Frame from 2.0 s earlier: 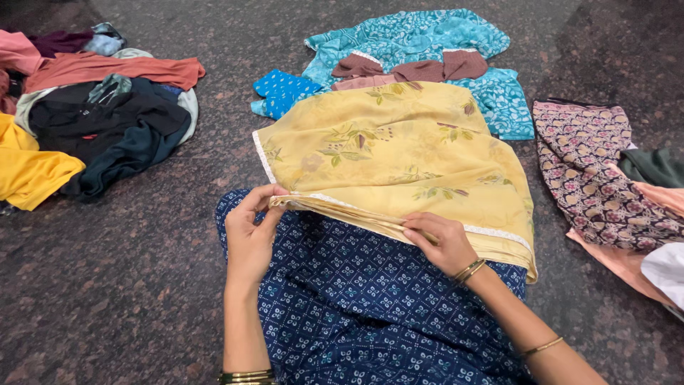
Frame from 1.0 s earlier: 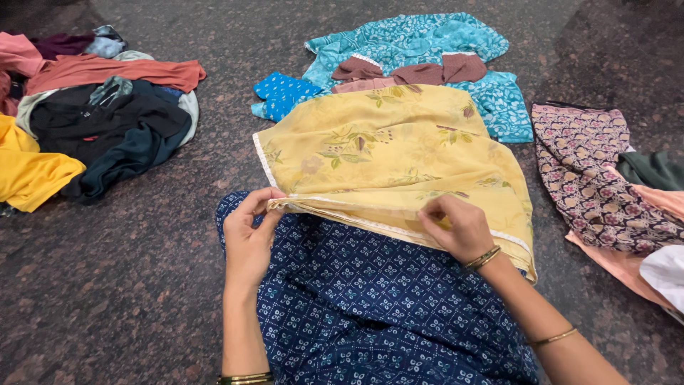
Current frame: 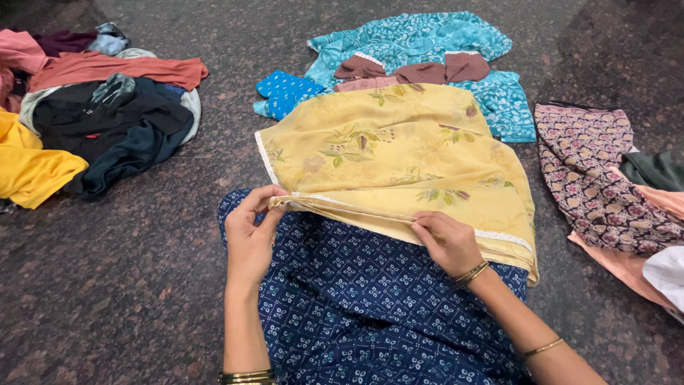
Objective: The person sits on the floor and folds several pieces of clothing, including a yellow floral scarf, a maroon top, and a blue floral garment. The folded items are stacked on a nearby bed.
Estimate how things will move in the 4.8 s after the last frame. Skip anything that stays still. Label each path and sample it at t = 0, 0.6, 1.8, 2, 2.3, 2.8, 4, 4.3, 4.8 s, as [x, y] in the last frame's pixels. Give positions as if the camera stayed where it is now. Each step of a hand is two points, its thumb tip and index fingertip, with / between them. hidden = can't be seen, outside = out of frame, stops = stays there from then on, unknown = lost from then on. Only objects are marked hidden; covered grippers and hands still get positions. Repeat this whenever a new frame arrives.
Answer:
right hand: [415, 227]/[417, 223] [427, 212]/[428, 206] [419, 230]/[423, 227] [420, 222]/[429, 220] [427, 220]/[421, 210] [408, 241]/[406, 230] [413, 226]/[416, 222] [427, 213]/[421, 209] [411, 228]/[414, 223]

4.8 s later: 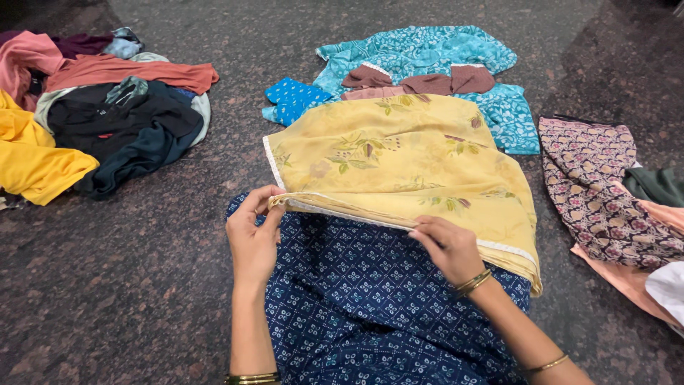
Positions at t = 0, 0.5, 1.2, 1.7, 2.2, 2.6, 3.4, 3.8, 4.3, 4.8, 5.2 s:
yellow floral scarf with white lace trim: [401, 170] [395, 142] [417, 131] [391, 140] [459, 105] [393, 171] [392, 183] [390, 177] [387, 176] stops
left hand: [282, 203]/[284, 191] [275, 150]/[273, 130] [403, 143]/[410, 132] [329, 67]/[317, 64] [335, 107]/[337, 81] [341, 223]/[339, 221] [340, 228]/[336, 226] [336, 214]/[331, 212] stops
right hand: [412, 234]/[415, 229] [432, 163]/[436, 157] [398, 160]/[386, 157] [423, 213]/[420, 198] [669, 65]/outside [531, 271]/[518, 245] [449, 241]/[449, 235] [439, 237]/[438, 230] [431, 239]/[434, 229] [437, 234]/[435, 228] [441, 231]/[443, 230]

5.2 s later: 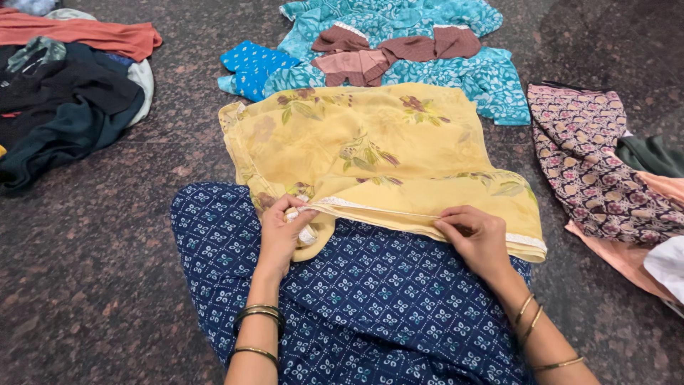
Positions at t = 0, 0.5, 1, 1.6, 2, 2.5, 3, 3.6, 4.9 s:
right hand: [440, 224]/[442, 222] [440, 222]/[438, 213] [440, 233]/[433, 226] [438, 228]/[442, 224] [446, 216]/[440, 205] [434, 234]/[436, 224] [440, 222]/[441, 216] [456, 218]/[452, 209] [445, 226]/[445, 222]

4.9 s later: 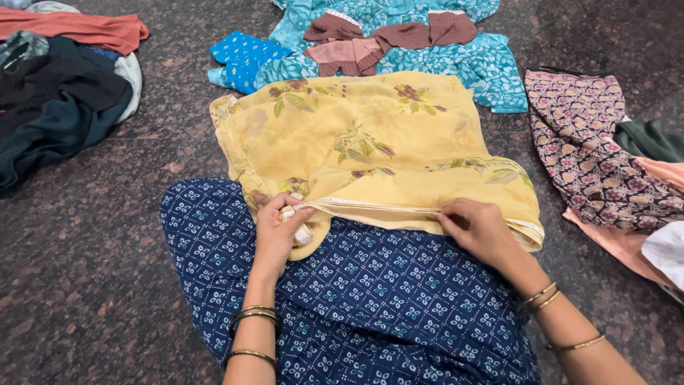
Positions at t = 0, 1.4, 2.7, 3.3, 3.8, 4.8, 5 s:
yellow floral scarf with white lace trim: [369, 151] [368, 149] [371, 147] [384, 129] [384, 155] [372, 152] [375, 152]
left hand: [311, 208]/[304, 209] [310, 208]/[303, 207] [311, 209]/[305, 208] [271, 63]/[246, 55] [262, 81]/[248, 46] [426, 221]/[425, 212] [416, 220]/[416, 213]
right hand: [443, 219]/[443, 215] [438, 227]/[438, 220] [436, 229]/[439, 222] [509, 112]/[515, 79] [438, 133]/[427, 131] [507, 242]/[523, 212] [519, 242]/[531, 218]

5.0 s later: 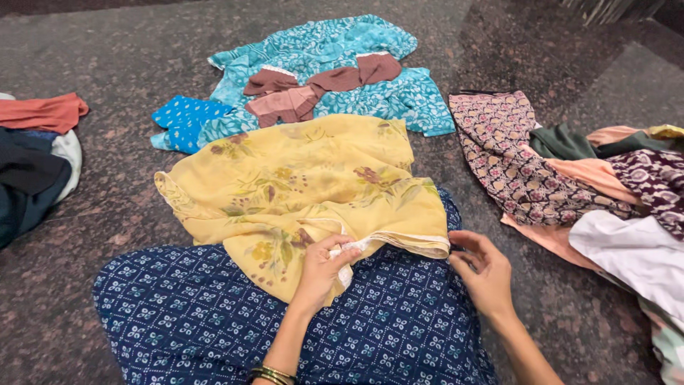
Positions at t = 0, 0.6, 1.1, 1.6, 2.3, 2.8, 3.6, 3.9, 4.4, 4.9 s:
yellow floral scarf with white lace trim: [310, 195] [305, 193] [305, 195] [304, 196] [306, 195] [307, 196] [311, 197] [310, 195] [303, 187] [302, 183]
left hand: [357, 251]/[357, 244] [358, 254]/[358, 246] [358, 254]/[359, 246] [360, 256]/[361, 247] [361, 256]/[362, 248] [362, 256]/[363, 249] [385, 270]/[380, 259] [362, 245]/[361, 233] [358, 241]/[356, 230] [308, 197]/[301, 186]
right hand: [449, 255]/[456, 232] [449, 240]/[451, 234] [450, 238]/[450, 232] [440, 243]/[441, 233] [455, 243]/[457, 236] [451, 260]/[440, 246] [453, 239]/[455, 232] [459, 233]/[464, 230] [457, 200]/[452, 193] [444, 217]/[425, 208]

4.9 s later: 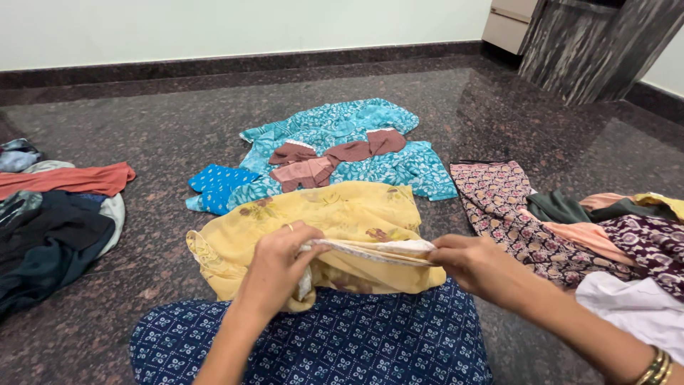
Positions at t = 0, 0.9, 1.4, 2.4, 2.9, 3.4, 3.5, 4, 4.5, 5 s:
yellow floral scarf with white lace trim: [321, 237] [323, 246] [321, 243] outside outside [340, 285] [334, 305] [339, 322] [325, 321] [315, 323]
left hand: [325, 249]/[320, 241] [310, 242]/[311, 244] [307, 214]/[306, 212] outside outside [211, 257]/[208, 263] [230, 290]/[229, 294] [239, 277]/[239, 276] [214, 314]/[234, 320] [271, 351]/[271, 334]
right hand: [445, 270]/[428, 262] [439, 260]/[445, 267] [422, 207]/[414, 179] outside outside [462, 205]/[454, 211] [449, 244]/[442, 250] [438, 247]/[436, 250] [307, 346]/[308, 338] [304, 342]/[307, 333]

